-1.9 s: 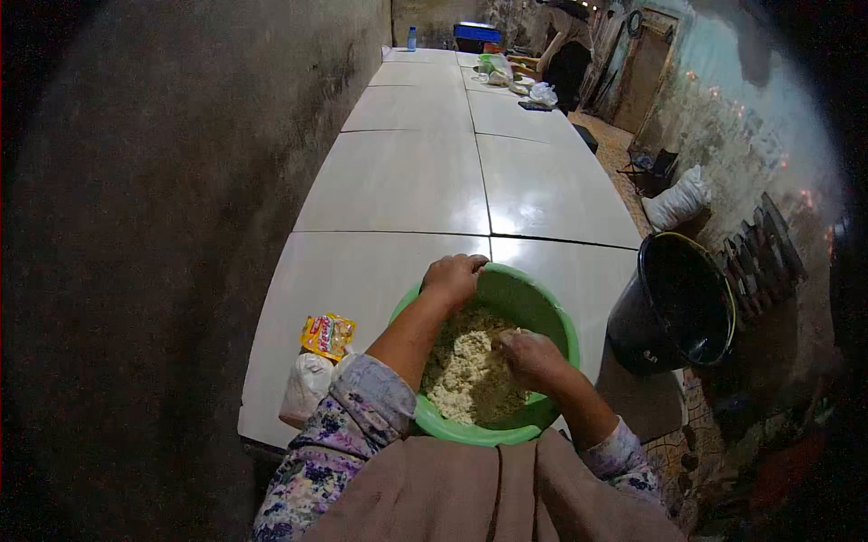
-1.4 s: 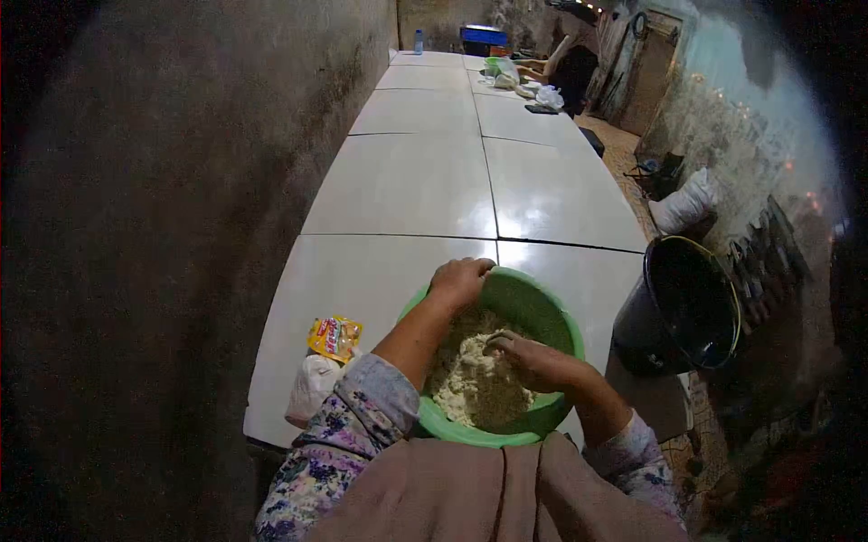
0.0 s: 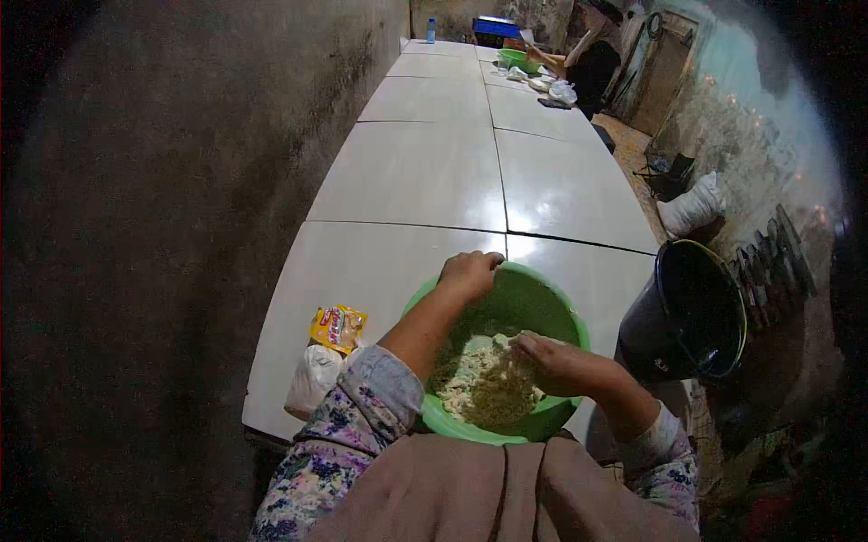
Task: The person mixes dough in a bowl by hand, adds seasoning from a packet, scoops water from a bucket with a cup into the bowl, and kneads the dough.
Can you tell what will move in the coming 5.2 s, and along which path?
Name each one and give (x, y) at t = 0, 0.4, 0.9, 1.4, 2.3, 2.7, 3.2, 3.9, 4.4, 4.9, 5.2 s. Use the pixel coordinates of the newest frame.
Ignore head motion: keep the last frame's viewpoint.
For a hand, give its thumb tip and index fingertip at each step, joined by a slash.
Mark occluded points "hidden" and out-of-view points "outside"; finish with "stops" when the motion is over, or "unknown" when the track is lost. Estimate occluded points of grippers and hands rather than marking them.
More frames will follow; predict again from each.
right hand: (525, 364)/(517, 347) (521, 364)/(525, 352) (515, 382)/(502, 365) (519, 356)/(524, 339) (501, 402)/(488, 376) (542, 355)/(540, 331) (532, 359)/(526, 328) (532, 356)/(525, 336) (539, 363)/(525, 337) (535, 352)/(536, 345) (535, 363)/(525, 344)

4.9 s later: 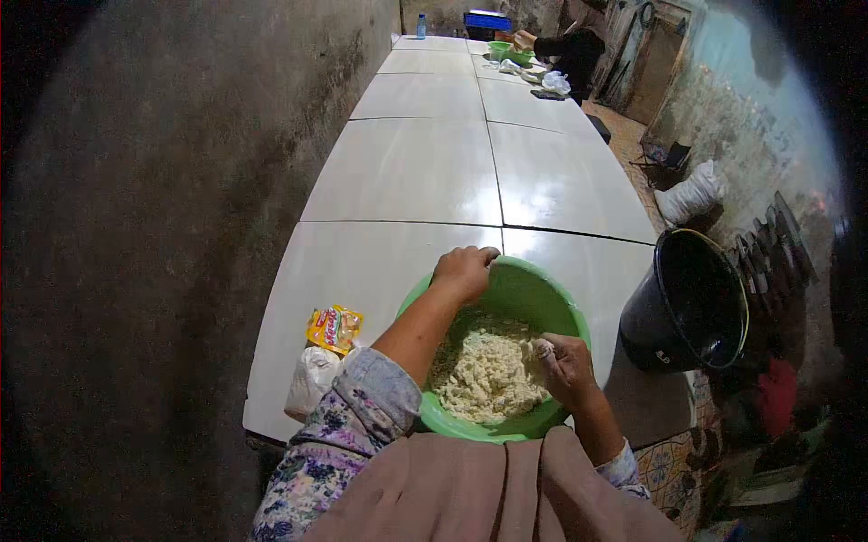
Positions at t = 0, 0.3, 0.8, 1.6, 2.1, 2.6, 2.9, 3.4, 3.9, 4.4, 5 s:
crumbly pale dough: (488, 373) (486, 372) (489, 374) (488, 374) (489, 374) (488, 374) (483, 363) stops
yellow seasoning packet: (334, 329) (334, 329) (334, 329) (334, 329) (334, 329) (334, 329) (334, 329) (334, 329) (339, 334) (350, 327) (363, 347)
left hand: (491, 262)/(493, 253) (490, 262)/(493, 252) (489, 263)/(493, 252) (492, 261)/(494, 252) (489, 263)/(495, 253) (490, 262)/(494, 251) (489, 263)/(494, 252) (482, 246)/(481, 228) (337, 331)/(307, 310) (339, 334)/(333, 323) (355, 356)/(364, 343)
right hand: (534, 348)/(535, 341) (535, 359)/(524, 340) (539, 340)/(537, 334) (520, 353)/(526, 347) (530, 353)/(527, 342) (518, 412)/(508, 402) (501, 348)/(487, 320) (514, 387)/(495, 379) (533, 379)/(511, 358) (518, 366)/(491, 340) (525, 386)/(510, 368)

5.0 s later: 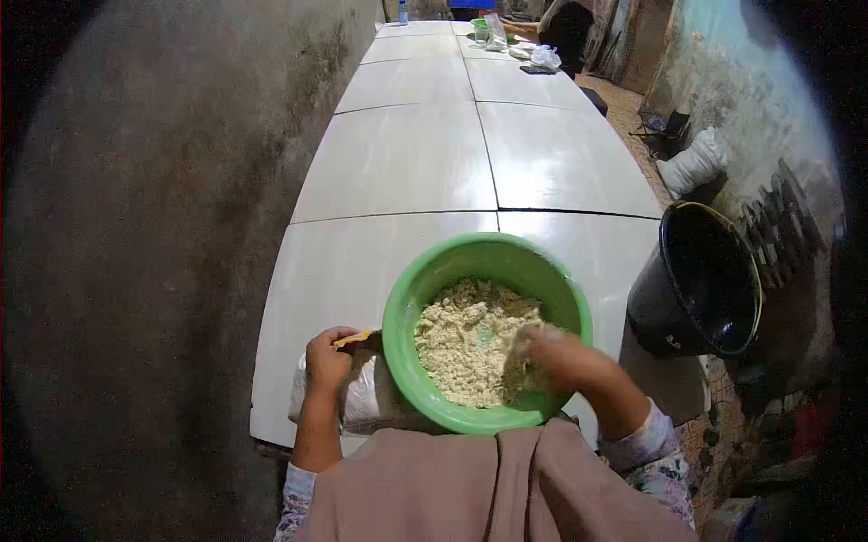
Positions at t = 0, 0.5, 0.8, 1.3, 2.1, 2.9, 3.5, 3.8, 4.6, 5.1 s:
yellow seasoning packet: (355, 339) (308, 328) (356, 339) (362, 336) (257, 289) (462, 303) (457, 317) (458, 321) (361, 325) (319, 335)
left hand: (350, 348)/(358, 335) (302, 331)/(304, 315) (322, 330)/(315, 326) (353, 338)/(348, 323) (255, 295)/(267, 275) (444, 338)/(468, 319) (445, 355)/(457, 336) (460, 356)/(462, 335) (345, 320)/(357, 307) (313, 344)/(299, 327)
right hand: (525, 370)/(509, 352) (504, 369)/(491, 357) (526, 360)/(511, 348) (520, 356)/(510, 345) (520, 359)/(508, 341) (520, 361)/(507, 345) (520, 362)/(508, 347) (521, 361)/(508, 345) (516, 366)/(506, 348) (524, 373)/(510, 363)

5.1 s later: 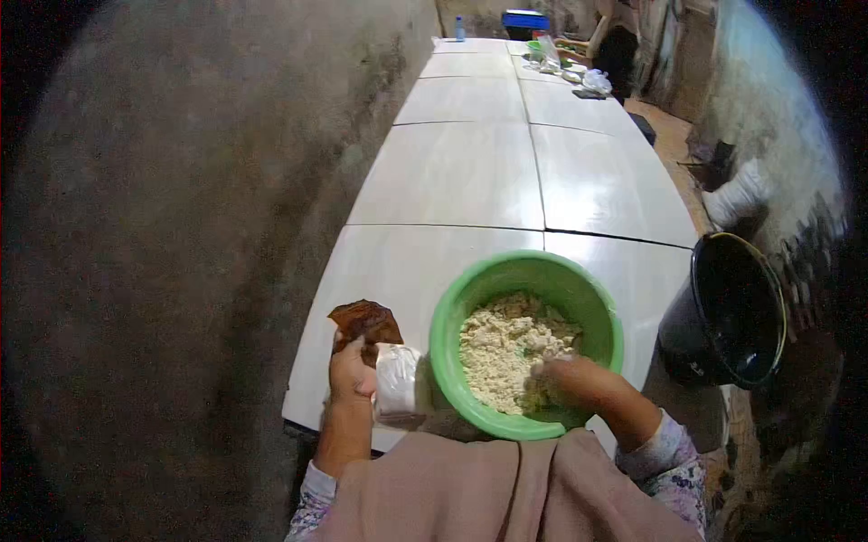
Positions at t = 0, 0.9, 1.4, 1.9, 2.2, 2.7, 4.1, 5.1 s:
crumbly pale dough: (514, 352) (511, 354) (512, 359) (512, 357) (505, 360) (507, 355) (500, 368) (507, 367)
yellow seasoning packet: (366, 325) (381, 309) stops
left hand: (360, 332)/(348, 315) (369, 306)/(364, 304) (374, 321)/(352, 308) (373, 322)/(352, 307) (373, 324)/(350, 309) (431, 352)/(400, 309) (438, 362)/(441, 324) (438, 364)/(442, 326)
right hand: (552, 382)/(540, 372) (551, 366)/(546, 346) (555, 346)/(544, 326) (532, 366)/(524, 353) (517, 371)/(504, 353) (518, 341)/(507, 316) (532, 356)/(522, 327) (523, 346)/(522, 334)

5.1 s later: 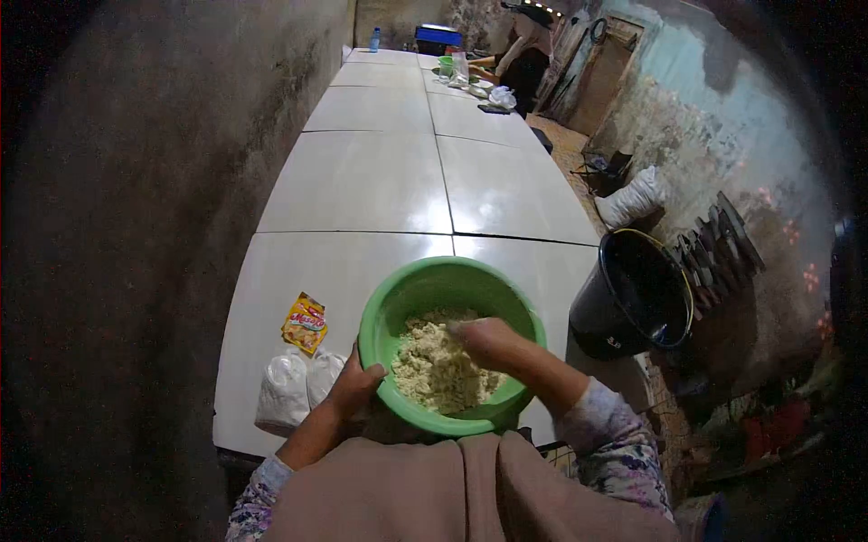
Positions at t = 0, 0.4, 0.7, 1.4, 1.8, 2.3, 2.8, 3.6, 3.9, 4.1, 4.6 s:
right hand: (458, 340)/(454, 330) (478, 358)/(469, 347) (460, 352)/(448, 339) (468, 329)/(473, 315) (442, 380)/(421, 339) (469, 357)/(470, 349) (443, 395)/(433, 379) (480, 341)/(460, 320) (475, 336)/(475, 324) (477, 333)/(486, 324) (479, 335)/(458, 315)

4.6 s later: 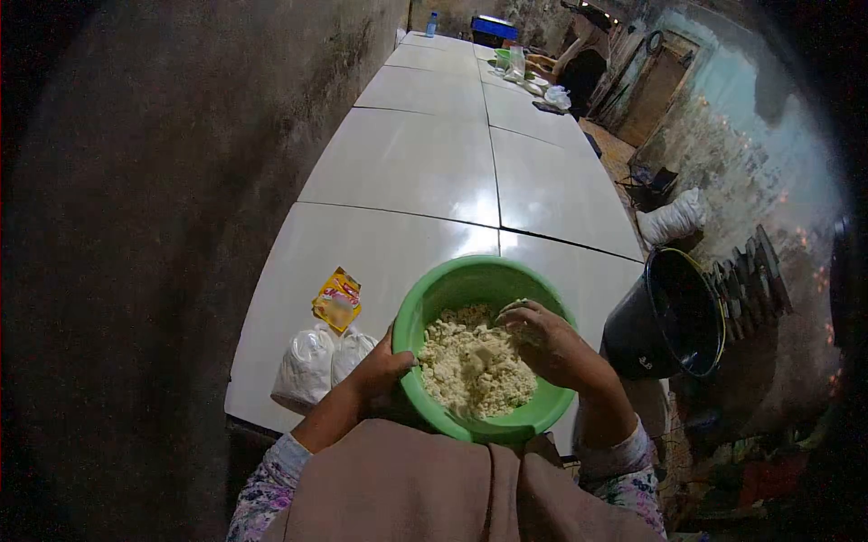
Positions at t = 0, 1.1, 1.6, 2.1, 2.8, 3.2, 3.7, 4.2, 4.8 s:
clear cup: hidden hidden hidden hidden hidden (666, 326) (674, 321) (687, 308) (694, 305)
right hand: (522, 338)/(504, 313) (512, 368)/(497, 348) (519, 381)/(487, 357) (508, 379)/(481, 348) (645, 326)/(646, 315) (672, 338)/(674, 318) (690, 313)/(691, 308) (710, 299)/(709, 299) (715, 301)/(716, 298)

